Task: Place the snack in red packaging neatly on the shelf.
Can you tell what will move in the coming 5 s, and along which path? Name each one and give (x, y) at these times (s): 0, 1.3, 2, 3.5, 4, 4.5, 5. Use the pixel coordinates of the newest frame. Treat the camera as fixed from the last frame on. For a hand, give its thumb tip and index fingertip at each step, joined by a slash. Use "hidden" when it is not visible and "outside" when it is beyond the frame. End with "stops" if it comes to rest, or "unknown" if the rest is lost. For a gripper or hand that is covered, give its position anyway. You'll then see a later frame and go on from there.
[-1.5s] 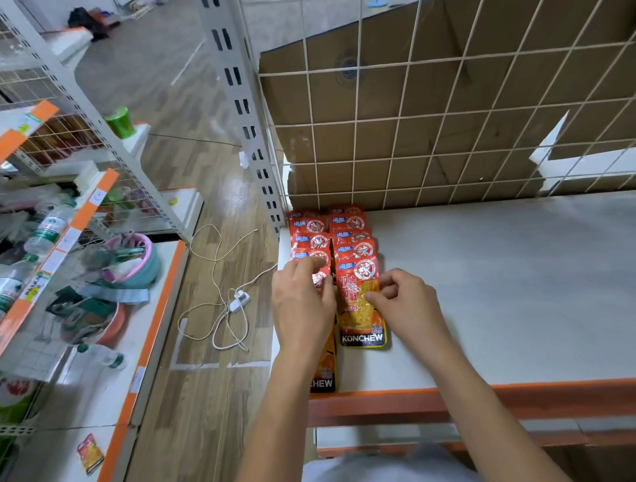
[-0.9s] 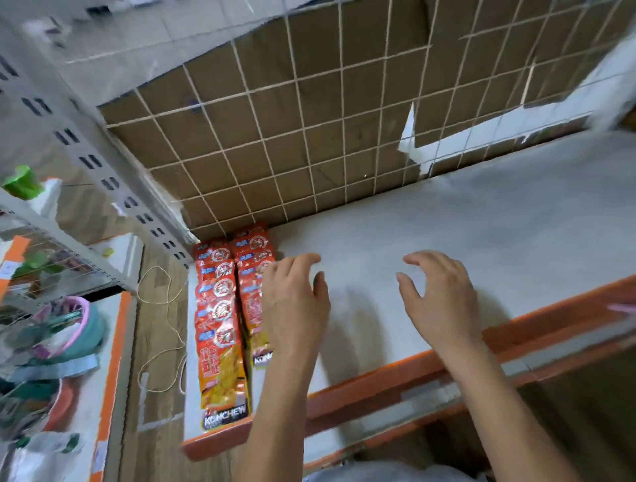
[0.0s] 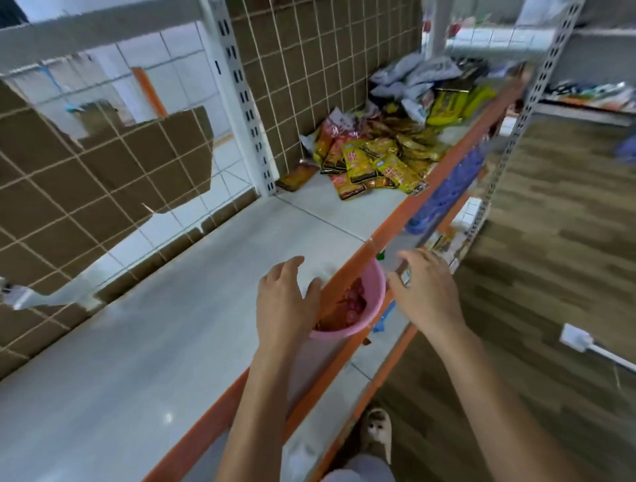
red KONCHEW snack packet: hidden hidden hidden (239, 363) outside outside outside
red KONCHEW snack packet: hidden hidden hidden (210, 411) outside outside outside
red KONCHEW snack packet: (297, 176) (313, 181) (339, 163) (197, 430) outside outside outside
left hand: (316, 275)/(301, 253) (328, 173)/(315, 180) (342, 157)/(339, 156) (243, 371)/(211, 373) outside outside outside
right hand: (390, 267)/(396, 250) (345, 156)/(335, 150) (381, 137)/(373, 115) (219, 338)/(219, 345) outside outside outside

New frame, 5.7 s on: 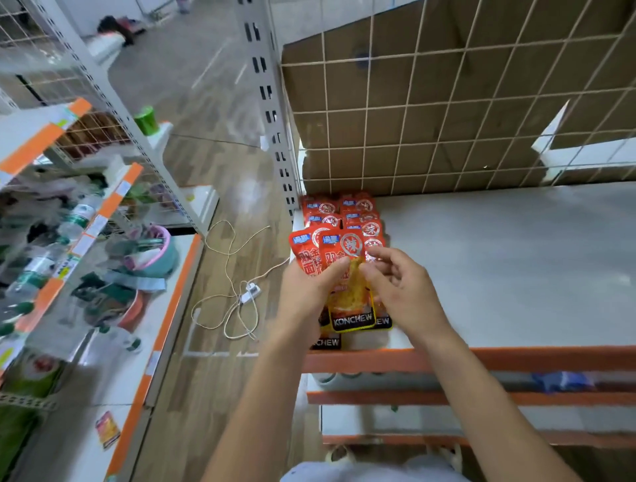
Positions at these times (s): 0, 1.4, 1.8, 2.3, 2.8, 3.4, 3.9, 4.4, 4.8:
red KONCHEW snack packet: (347, 280) (378, 309) stops
red KONCHEW snack packet: (311, 268) (406, 219) (394, 215) (387, 218) (399, 216) stops
left hand: (352, 259)/(342, 247) (387, 202)/(380, 200) (379, 230)/(372, 222) (381, 239)/(375, 223) (417, 240)/(420, 223) outside outside outside outside
right hand: (362, 264)/(365, 249) (411, 210)/(413, 196) (399, 203)/(394, 187) (402, 209)/(396, 196) (485, 253)/(482, 244) outside outside outside outside

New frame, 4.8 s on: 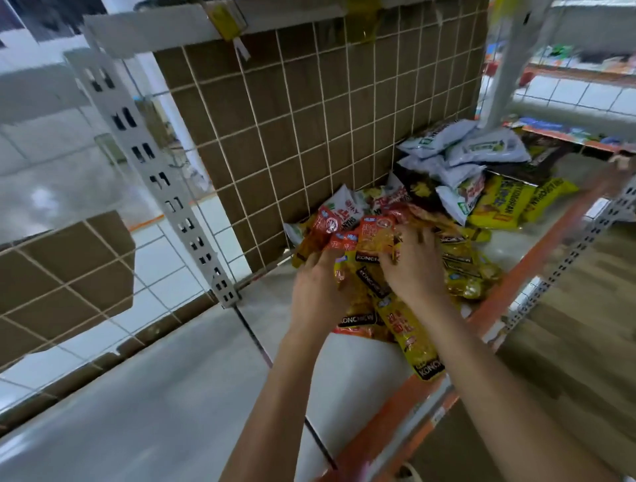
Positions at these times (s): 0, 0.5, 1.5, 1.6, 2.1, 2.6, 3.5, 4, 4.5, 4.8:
red KONCHEW snack packet: hidden (369, 229) (385, 241) (384, 246) (368, 257) (331, 293) outside outside outside outside
red KONCHEW snack packet: hidden hidden hidden hidden (354, 248) (317, 290) outside outside outside hidden
red KONCHEW snack packet: hidden hidden hidden hidden (351, 242) (308, 290) outside hidden hidden hidden
left hand: (349, 272)/(342, 246) (355, 246)/(352, 245) (382, 210)/(361, 231) (373, 217)/(370, 231) (372, 238)/(342, 236) (335, 279)/(309, 272) outside outside unknown
right hand: (381, 248)/(399, 226) (367, 242)/(371, 214) (401, 228)/(387, 213) (390, 245)/(375, 233) (400, 225)/(414, 210) (366, 250)/(365, 234) outside outside outside outside

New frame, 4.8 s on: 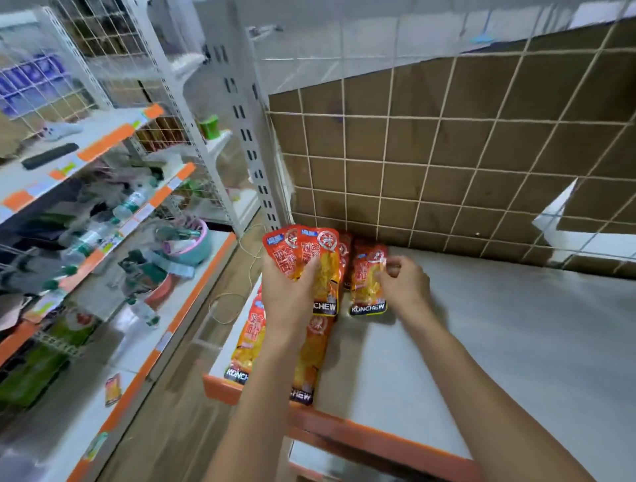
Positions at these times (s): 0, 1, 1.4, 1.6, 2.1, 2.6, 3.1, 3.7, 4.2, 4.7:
red KONCHEW snack packet: (369, 281) (369, 281) (371, 253) (371, 253) (371, 253) (371, 253) (371, 253) (371, 253) hidden hidden
red KONCHEW snack packet: (322, 271) (317, 258) (327, 265) (346, 271) (366, 291) (369, 266) (369, 266) (369, 266) hidden hidden
red KONCHEW snack packet: (288, 258) (285, 243) (295, 250) (312, 254) (312, 261) (342, 274) (359, 309) stops
left hand: (318, 256)/(298, 244) (315, 242)/(297, 234) (325, 248)/(305, 237) (338, 247)/(319, 241) (316, 246)/(314, 241) (347, 265)/(340, 255) (330, 289)/(332, 274) (361, 300)/(369, 285) outside outside
right hand: (375, 271)/(383, 263) (378, 265)/(387, 261) (372, 257)/(377, 253) (360, 267)/(362, 256) (383, 284)/(382, 275) (363, 270)/(362, 263) (372, 302)/(374, 299) (411, 316)/(417, 310) outside unknown

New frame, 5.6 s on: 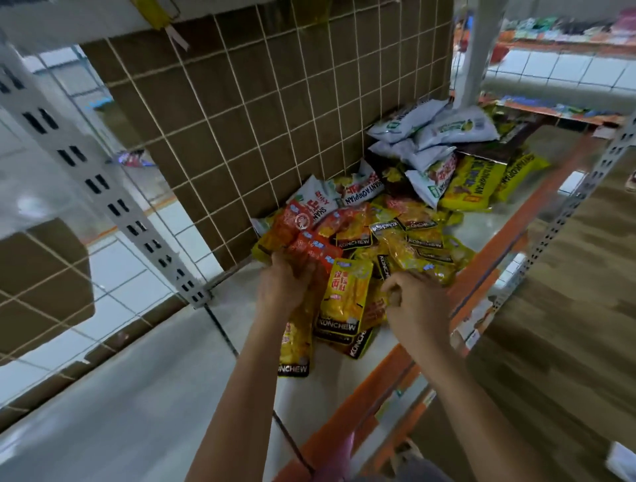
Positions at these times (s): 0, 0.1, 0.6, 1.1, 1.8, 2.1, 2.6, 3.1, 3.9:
red KONCHEW snack packet: (316, 256) (315, 254) (315, 250) (284, 258) outside outside outside outside outside
red KONCHEW snack packet: hidden hidden (299, 241) (248, 260) outside outside hidden hidden outside
red KONCHEW snack packet: hidden hidden (295, 239) (233, 261) outside hidden hidden hidden hidden
left hand: (312, 263)/(282, 255) (314, 260)/(278, 253) (330, 265)/(283, 242) (280, 251)/(260, 250) outside outside unknown
right hand: (397, 298)/(384, 293) (389, 277)/(375, 276) (349, 254)/(339, 257) (289, 281)/(287, 238) outside outside outside outside outside

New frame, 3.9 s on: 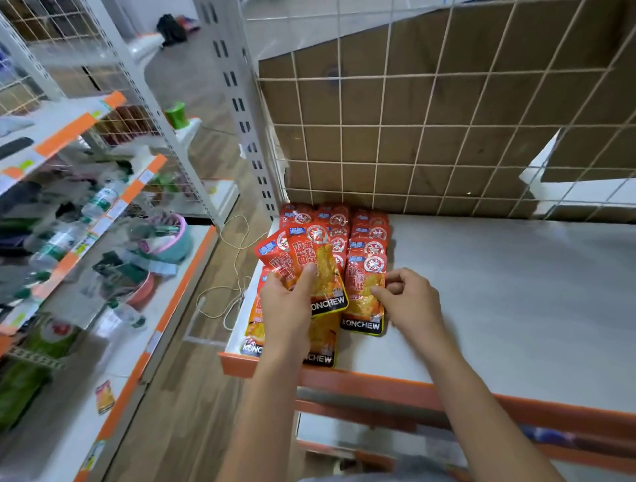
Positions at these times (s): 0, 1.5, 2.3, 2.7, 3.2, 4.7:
red KONCHEW snack packet: (365, 293) (367, 262) (367, 262) (367, 262) hidden hidden
red KONCHEW snack packet: (318, 268) (367, 274) (367, 274) (367, 274) hidden hidden
red KONCHEW snack packet: (281, 263) (366, 318) (367, 326) stops
left hand: (314, 263)/(308, 258) (361, 325)/(355, 287) (375, 318)/(359, 295) (484, 318)/(473, 300) outside outside
right hand: (371, 285)/(381, 280) (390, 295)/(386, 287) (410, 295)/(402, 286) (572, 341)/(562, 321) outside outside

